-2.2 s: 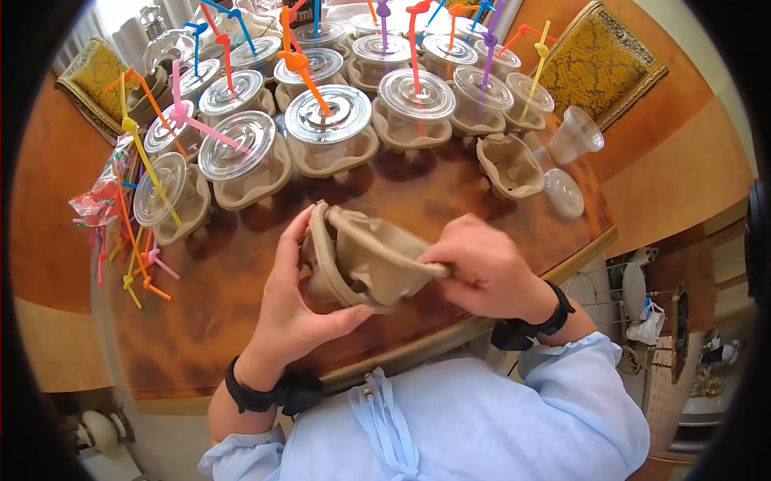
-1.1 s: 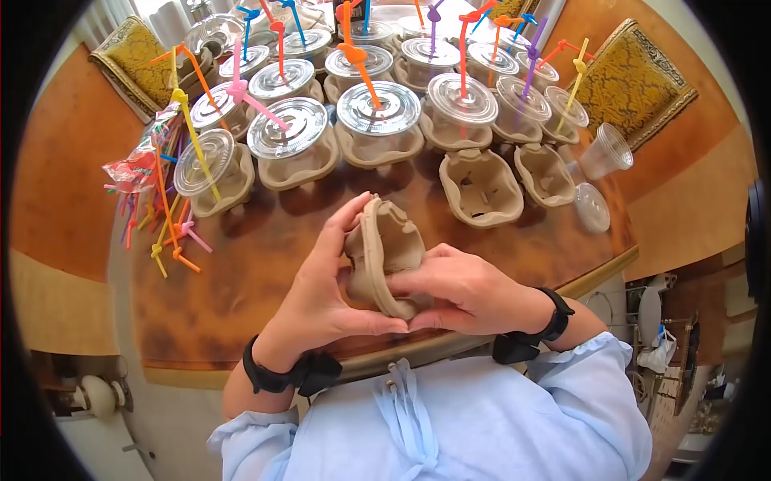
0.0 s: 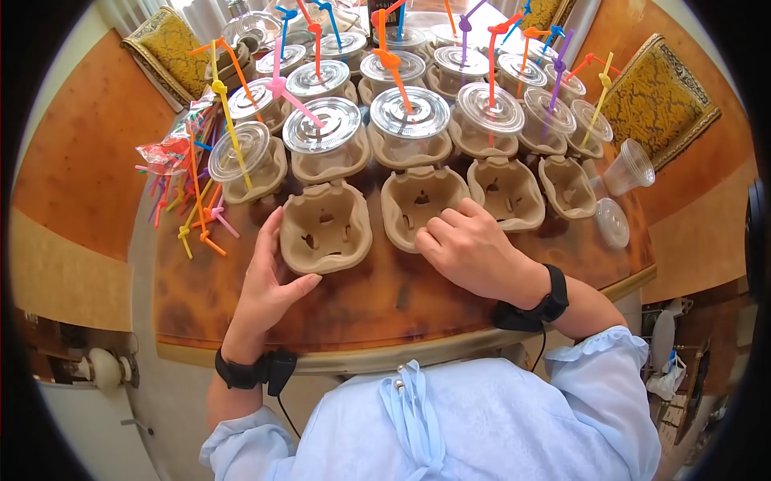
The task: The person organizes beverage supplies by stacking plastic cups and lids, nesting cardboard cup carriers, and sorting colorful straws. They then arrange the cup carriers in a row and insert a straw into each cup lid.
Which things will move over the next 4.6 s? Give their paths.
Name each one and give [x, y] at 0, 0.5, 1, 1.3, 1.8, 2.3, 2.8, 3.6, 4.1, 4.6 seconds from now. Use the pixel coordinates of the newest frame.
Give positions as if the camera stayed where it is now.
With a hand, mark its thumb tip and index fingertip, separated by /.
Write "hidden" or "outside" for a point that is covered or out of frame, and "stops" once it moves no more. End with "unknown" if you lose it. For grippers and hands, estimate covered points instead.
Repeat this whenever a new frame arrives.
clear plastic cup: hidden hidden hidden hidden hidden hidden [468, 280] [579, 176] stops
clear plastic cup: hidden hidden hidden hidden hidden hidden hidden hidden [550, 185] [514, 180]
clear plastic cup: [628, 168] [628, 168] [628, 168] [628, 168] [633, 169] [536, 263] [466, 277] [455, 280] [447, 280] [450, 284]
left hand: [320, 278]/[284, 206] [336, 277]/[287, 205] [342, 273]/[322, 222] [472, 311]/[483, 285] [456, 301]/[466, 277] [469, 362]/[473, 227] [458, 346]/[451, 217] [454, 342]/[448, 216] [448, 339]/[435, 215] [447, 346]/[439, 218]
right hand: [440, 244]/[445, 247] [504, 241]/[509, 229] [594, 229]/[624, 198] [589, 235]/[615, 201] [635, 184]/[642, 176] [584, 295]/[584, 294] [524, 314]/[516, 313] [565, 245]/[574, 202] [575, 224]/[583, 214] [537, 210]/[533, 185]

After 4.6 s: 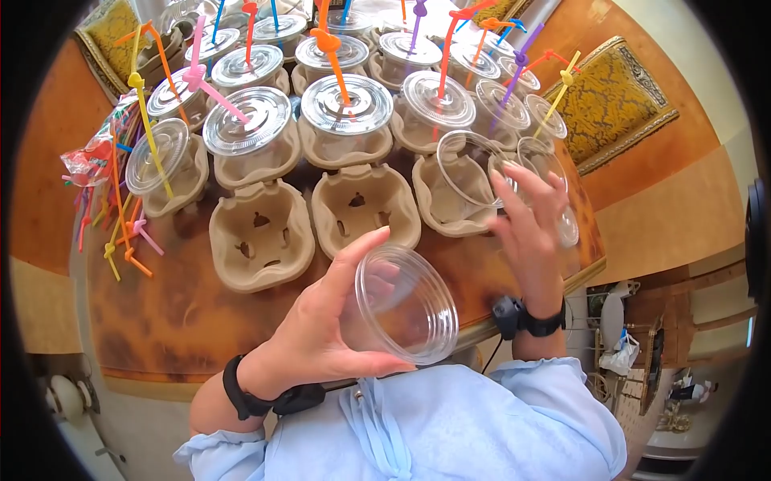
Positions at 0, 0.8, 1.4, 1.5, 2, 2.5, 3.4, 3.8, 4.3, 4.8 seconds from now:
clear plastic cup: hidden [393, 168] [372, 194] stops
clear plastic cup: [396, 305] [197, 223] [240, 215] [241, 214] [248, 223] stops
clear plastic lid: [565, 225] [565, 225] [565, 225] [565, 225] [565, 225] [565, 225] [543, 298] [393, 330] [389, 329] [383, 334]
left hand: [400, 375]/[381, 232] [202, 295]/[139, 163] [254, 264]/[196, 177] [255, 264]/[205, 185] [267, 281]/[218, 184] [259, 306]/[172, 163] [411, 380]/[417, 295] [411, 380]/[401, 254] [405, 382]/[412, 287] [408, 368]/[423, 284]
right hand: [493, 218]/[491, 192] [436, 214]/[421, 212] [391, 266]/[378, 234] [381, 273]/[365, 242] [381, 282]/[363, 256] [564, 223]/[594, 203] [551, 311]/[551, 276] [408, 362]/[396, 319] [403, 384]/[390, 313] [419, 392]/[412, 290]

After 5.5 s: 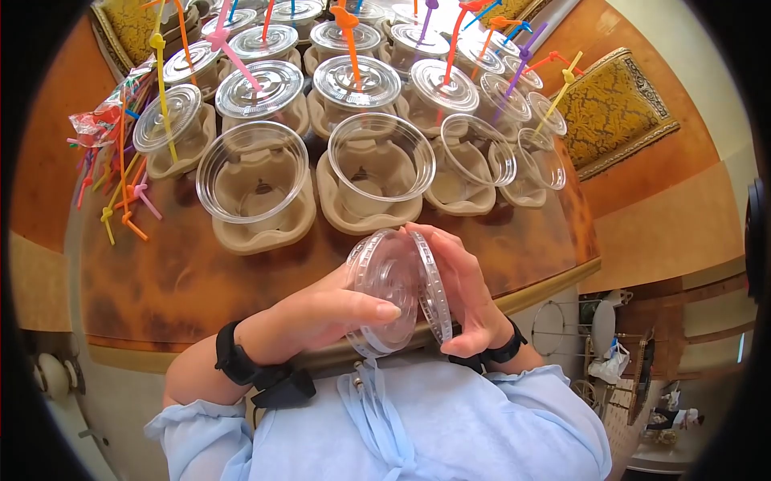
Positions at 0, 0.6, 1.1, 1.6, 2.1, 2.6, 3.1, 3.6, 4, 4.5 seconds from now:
clear plastic lid: [431, 289] [467, 272] [562, 158] [538, 157] stops
clear plastic lid: hidden hidden hidden hidden hidden [408, 290] [509, 189] [479, 152] stops
clear plastic lid: hidden hidden hidden hidden hidden hidden [399, 292] [396, 289] [400, 285] [417, 288]
left hand: [401, 310]/[433, 248] [394, 320]/[420, 247] [383, 301]/[408, 247] [383, 302]/[406, 243] [381, 290]/[411, 246] [402, 326]/[417, 246] [394, 311]/[408, 244] [380, 307]/[403, 236] [382, 300]/[406, 236] [377, 307]/[421, 236]
right hand: [442, 355]/[430, 234] [528, 296]/[454, 216] [555, 178]/[567, 141] [531, 174]/[539, 138] [526, 203]/[558, 153] [413, 342]/[406, 241] [487, 244]/[510, 143] [476, 183]/[474, 122] [451, 210]/[474, 136] [405, 356]/[381, 262]

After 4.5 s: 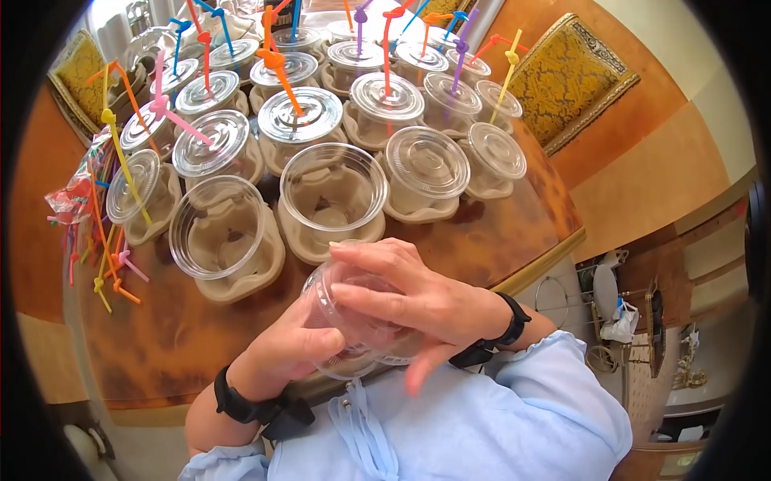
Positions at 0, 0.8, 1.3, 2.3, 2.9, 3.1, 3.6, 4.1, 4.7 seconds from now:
clear plastic lid: [379, 310] [315, 186] [325, 192] [331, 190] stops
clear plastic lid: [343, 321] [343, 318] [344, 318] [292, 322] [207, 230] [205, 231] [213, 233] stops
yellow knotted straw: [101, 272] [101, 272] [101, 272] [101, 272] [101, 272] [101, 272] [101, 272] [101, 272] [109, 226]
orange knotted straw: [107, 253] [107, 253] [107, 253] [107, 253] [107, 253] [107, 253] [107, 253] [107, 253] [98, 219]
left hand: [338, 338]/[382, 256] [340, 339]/[373, 266] [339, 339]/[375, 270] [174, 336]/[308, 261] [147, 257]/[154, 222] [152, 256]/[164, 222] [168, 240]/[173, 228] [137, 246]/[143, 233] [129, 249]/[106, 251]
right hand: [388, 372]/[341, 293] [319, 237]/[299, 172] [330, 253]/[296, 190] [320, 359]/[221, 300] [222, 274]/[169, 210] [221, 279]/[174, 215] [223, 281]/[169, 230] [221, 327]/[156, 233] [377, 348]/[356, 312]

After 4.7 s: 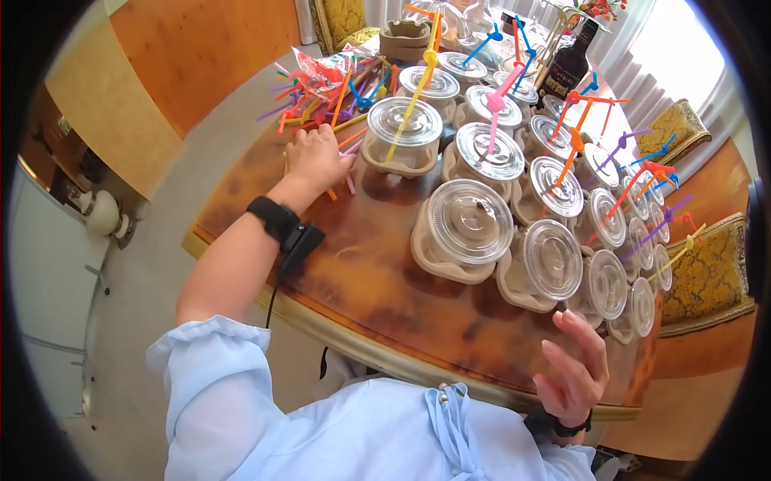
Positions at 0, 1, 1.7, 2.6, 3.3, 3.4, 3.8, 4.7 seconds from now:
pink knotted straw: [347, 159] [327, 176] [280, 235] [546, 384] [560, 366] [571, 361] [585, 326] [621, 371]
yellow knotted straw: [343, 125] [339, 148] [279, 216] [495, 388] [535, 367] [561, 355] [587, 285] [553, 281]
orange knotted straw: hidden hidden [287, 196] [513, 365] [525, 349] [544, 338] [588, 260] [561, 277]
orange knotted straw: [337, 111] hidden [276, 204] [485, 378] [506, 361] [525, 353] [572, 277] [554, 285]
left hand: [349, 156]/[323, 139] [323, 169]/[314, 156] [267, 275]/[263, 271] [402, 153]/[374, 148] [367, 135]/[356, 135] [343, 120]/[331, 121] [521, 350]/[531, 314] [568, 339]/[557, 349]
right hand: [529, 376]/[544, 345] [529, 390]/[542, 365] [507, 388]/[517, 369] [542, 373]/[552, 361] [536, 367]/[540, 352] [536, 365]/[541, 351] [538, 364]/[534, 366] [643, 364]/[630, 363]

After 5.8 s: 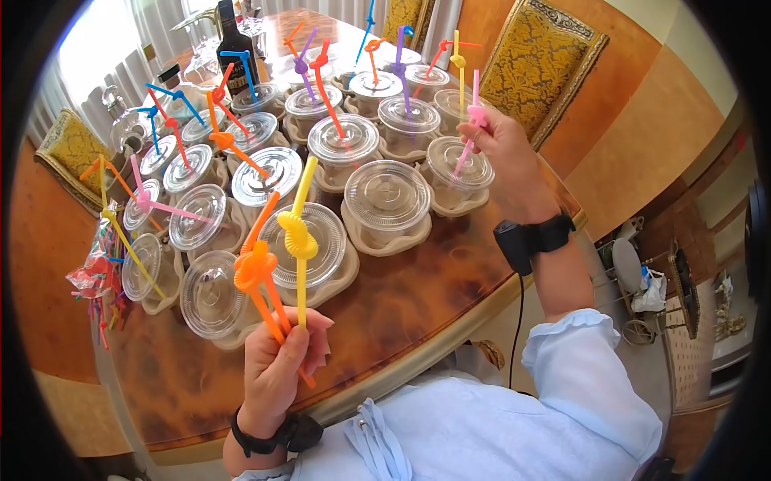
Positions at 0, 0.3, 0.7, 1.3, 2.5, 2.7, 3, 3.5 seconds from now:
yellow knotted straw: [300, 253] [328, 262] [450, 222] [431, 111] [302, 222] stops
orange knotted straw: [263, 267] [281, 273] [265, 280] [251, 275] [306, 160] [281, 166] [270, 171] [284, 220]
orange knotted straw: [253, 286] [273, 286] [256, 300] [239, 299] [142, 345] [154, 326] [168, 318] [244, 288]
left hand: [298, 325]/[324, 321] [313, 333]/[332, 325] [297, 333]/[325, 318] [274, 332]/[312, 318] [188, 351]/[232, 335] [199, 341]/[239, 330] [211, 335]/[249, 328] [273, 332]/[293, 330]
right hand: [461, 125]/[465, 121] [471, 203]/[487, 170] [460, 218]/[438, 212] [417, 110]/[411, 114] [319, 152]/[311, 142] [286, 162]/[280, 152] [272, 180]/[272, 172] [309, 296]/[305, 270]

